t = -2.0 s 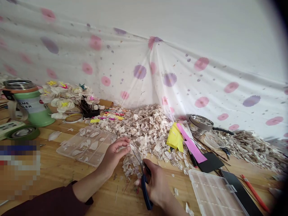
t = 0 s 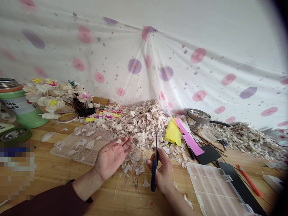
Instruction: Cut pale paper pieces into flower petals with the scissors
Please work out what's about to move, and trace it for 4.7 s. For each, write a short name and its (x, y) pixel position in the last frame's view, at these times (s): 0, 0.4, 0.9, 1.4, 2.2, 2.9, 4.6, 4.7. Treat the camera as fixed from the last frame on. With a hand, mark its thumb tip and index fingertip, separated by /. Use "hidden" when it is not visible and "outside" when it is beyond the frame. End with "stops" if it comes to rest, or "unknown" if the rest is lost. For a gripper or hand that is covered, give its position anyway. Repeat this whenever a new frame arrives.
blue-handled scissors: (155, 161) (155, 162) (153, 163) (142, 164) (143, 163) (142, 164) (144, 171) (144, 171)
pale paper petal piece: (120, 142) (120, 141) (122, 142) (130, 147) (130, 147) (130, 149) (128, 150) (128, 150)
left hand: (119, 141)/(119, 140) (120, 141)/(120, 140) (121, 142)/(122, 141) (128, 147)/(128, 147) (127, 146)/(129, 147) (128, 148)/(129, 151) (126, 149)/(126, 150) (126, 149)/(126, 150)
right hand: (148, 159)/(151, 156) (147, 160)/(150, 153) (146, 161)/(148, 155) (143, 169)/(143, 151) (144, 168)/(145, 150) (143, 169)/(141, 153) (138, 181)/(142, 175) (136, 183)/(140, 175)

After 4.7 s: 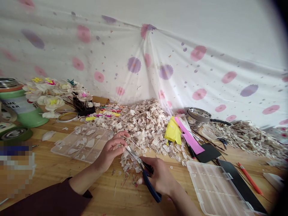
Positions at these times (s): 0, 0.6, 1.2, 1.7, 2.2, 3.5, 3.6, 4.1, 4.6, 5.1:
blue-handled scissors: (144, 169) (143, 170) (142, 168) (142, 166) (144, 168) (143, 166) (144, 166) (147, 162) (152, 160) (154, 157)
pale paper petal piece: (127, 148) (127, 148) (126, 145) (127, 144) (127, 145) (128, 146) (128, 146) (137, 157) (139, 159) (139, 160)
left hand: (125, 147)/(126, 148) (126, 147)/(126, 148) (126, 145)/(127, 145) (126, 143)/(126, 144) (126, 143)/(125, 145) (129, 147)/(127, 149) (128, 146)/(126, 148) (136, 155)/(135, 160) (137, 158)/(137, 162) (137, 161)/(136, 165)
right hand: (136, 180)/(140, 173) (135, 182)/(137, 173) (137, 176)/(140, 174) (139, 173)/(146, 174) (139, 177)/(144, 173) (139, 170)/(141, 169) (140, 169)/(143, 170) (133, 173)/(142, 159) (139, 164)/(147, 156) (143, 159)/(148, 152)

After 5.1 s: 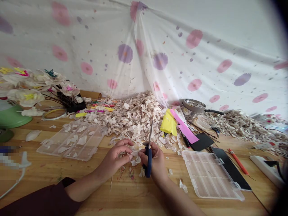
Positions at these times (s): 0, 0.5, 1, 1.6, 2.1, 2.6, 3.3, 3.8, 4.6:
blue-handled scissors: (149, 150) (148, 151) (147, 151) (146, 151) (141, 159) (138, 161) (149, 150) stops
pale paper petal piece: (135, 154) (135, 154) (134, 155) (132, 151) (123, 140) (123, 138) (122, 139) (119, 135) (108, 133)
left hand: (132, 155)/(132, 158) (132, 154)/(131, 158) (132, 158)/(131, 158) (130, 153)/(129, 154) (122, 139)/(122, 142) (121, 138)/(122, 139) (122, 139)/(122, 141) (119, 135)/(118, 137) (107, 132)/(106, 134)
right hand: (138, 152)/(143, 145) (134, 156)/(141, 146) (135, 154)/(142, 145) (136, 152)/(141, 147) (133, 163)/(136, 158) (133, 168)/(139, 163) (143, 151)/(146, 148) (142, 151)/(146, 148) (141, 150)/(145, 148)

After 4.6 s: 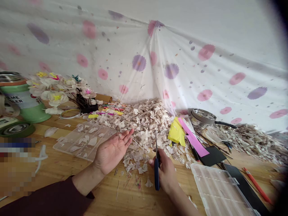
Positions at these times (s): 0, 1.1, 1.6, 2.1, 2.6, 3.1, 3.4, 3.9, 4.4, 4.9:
blue-handled scissors: (157, 160) (158, 158) (158, 156) (159, 157) (159, 157) (163, 159) (165, 158) (168, 157) (171, 154) (170, 155)
small pale paper scrap: hidden hidden hidden hidden hidden (149, 150) (152, 153) (152, 153) (150, 156) (155, 150)
left hand: (119, 136)/(119, 138) (127, 143)/(136, 141) (109, 151)/(117, 140) (101, 120)/(104, 118) (106, 115)/(106, 117) (148, 146)/(147, 148) (150, 152)/(149, 153) (148, 153)/(147, 155) (143, 150)/(148, 155) (146, 152)/(149, 149)
right hand: (149, 158)/(153, 157) (151, 158)/(153, 153) (151, 156)/(153, 151) (151, 157)/(154, 151) stops

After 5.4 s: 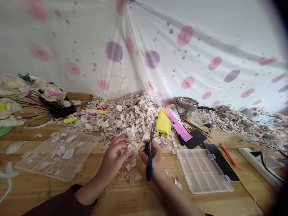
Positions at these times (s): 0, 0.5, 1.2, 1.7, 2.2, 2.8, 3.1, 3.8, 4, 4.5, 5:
blue-handled scissors: (149, 152) (140, 159) (150, 153) (168, 139) (168, 139) (167, 140) (166, 140) (167, 139) (166, 140) (166, 139) (162, 140)
left hand: (130, 147)/(129, 153) (131, 152)/(132, 156) (132, 150)/(131, 156) (131, 143)/(135, 140) (144, 136)/(147, 137) (146, 143)/(146, 143) (141, 136)/(142, 141) (144, 134)/(145, 137) (141, 131)/(142, 133) (145, 138)/(148, 139) (147, 136)/(145, 139)
right hand: (139, 152)/(144, 143) (138, 159)/(138, 146) (146, 150)/(148, 142) (161, 136)/(165, 133) (161, 136)/(164, 133) (160, 137)/(163, 135) (159, 138)/(161, 135) (159, 137)/(162, 133) (159, 138)/(162, 133) (159, 137)/(161, 134) (153, 138)/(157, 135)

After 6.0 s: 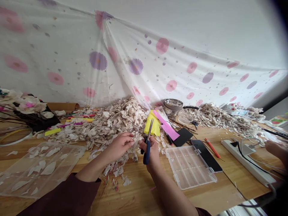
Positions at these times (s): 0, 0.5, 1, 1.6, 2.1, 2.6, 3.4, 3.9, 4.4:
left hand: (133, 142)/(135, 146) (134, 143)/(135, 145) (137, 145)/(135, 147) (138, 146)/(137, 149) (137, 144)/(136, 146) (136, 142)/(135, 144) (134, 144)/(134, 145) (137, 149)/(137, 147) (136, 145)/(136, 143)

